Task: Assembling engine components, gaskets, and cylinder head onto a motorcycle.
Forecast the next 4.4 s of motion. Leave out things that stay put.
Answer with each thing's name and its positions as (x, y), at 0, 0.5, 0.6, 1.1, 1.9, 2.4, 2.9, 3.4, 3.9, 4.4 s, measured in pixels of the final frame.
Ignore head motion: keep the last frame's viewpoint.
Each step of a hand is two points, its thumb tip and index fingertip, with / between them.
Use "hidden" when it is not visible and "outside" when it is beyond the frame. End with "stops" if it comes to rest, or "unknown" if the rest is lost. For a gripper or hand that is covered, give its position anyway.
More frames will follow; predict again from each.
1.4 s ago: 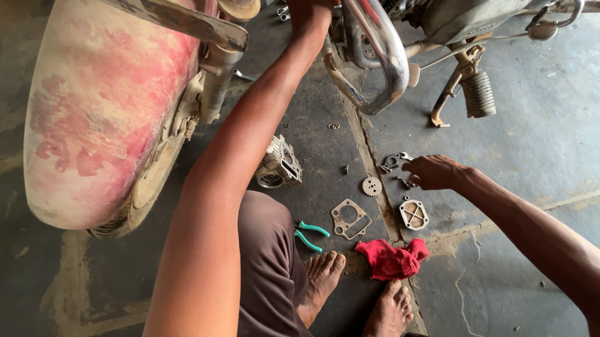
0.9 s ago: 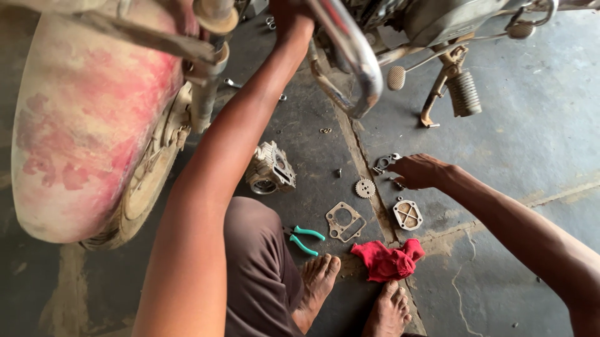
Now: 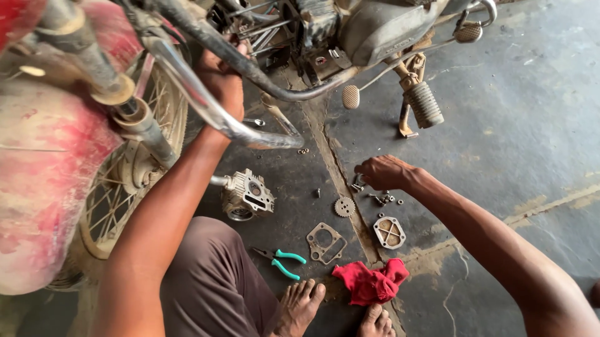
left hand: (241, 46)/(239, 41) (244, 49)/(235, 39) (243, 48)/(234, 38) (242, 42)/(229, 23) (245, 43)/(236, 35) (249, 42)/(233, 24) (256, 51)/(231, 16) (264, 45)/outside (265, 43)/(239, 1) (259, 48)/outside
right hand: (362, 179)/(359, 172) (366, 175)/(370, 175) (368, 174)/(373, 175) (372, 177)/(373, 174) (375, 175)/(376, 174) (376, 174)/(376, 174) (376, 178)/(372, 173) (379, 181)/(375, 174) (381, 177)/(384, 174) (391, 185)/(392, 180)

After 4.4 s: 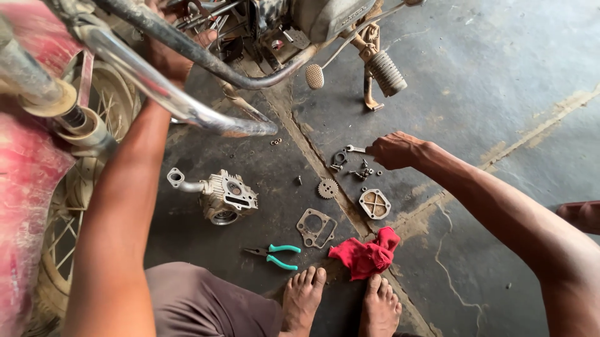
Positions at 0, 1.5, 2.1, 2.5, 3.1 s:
left hand: (214, 43)/outside (243, 41)/(196, 11) (240, 49)/(192, 10) (245, 49)/(193, 15) (223, 34)/(195, 20)
right hand: (374, 160)/(374, 155) (260, 79)/(243, 55) (253, 53)/(246, 21) (243, 46)/(244, 17) (252, 38)/(246, 14)

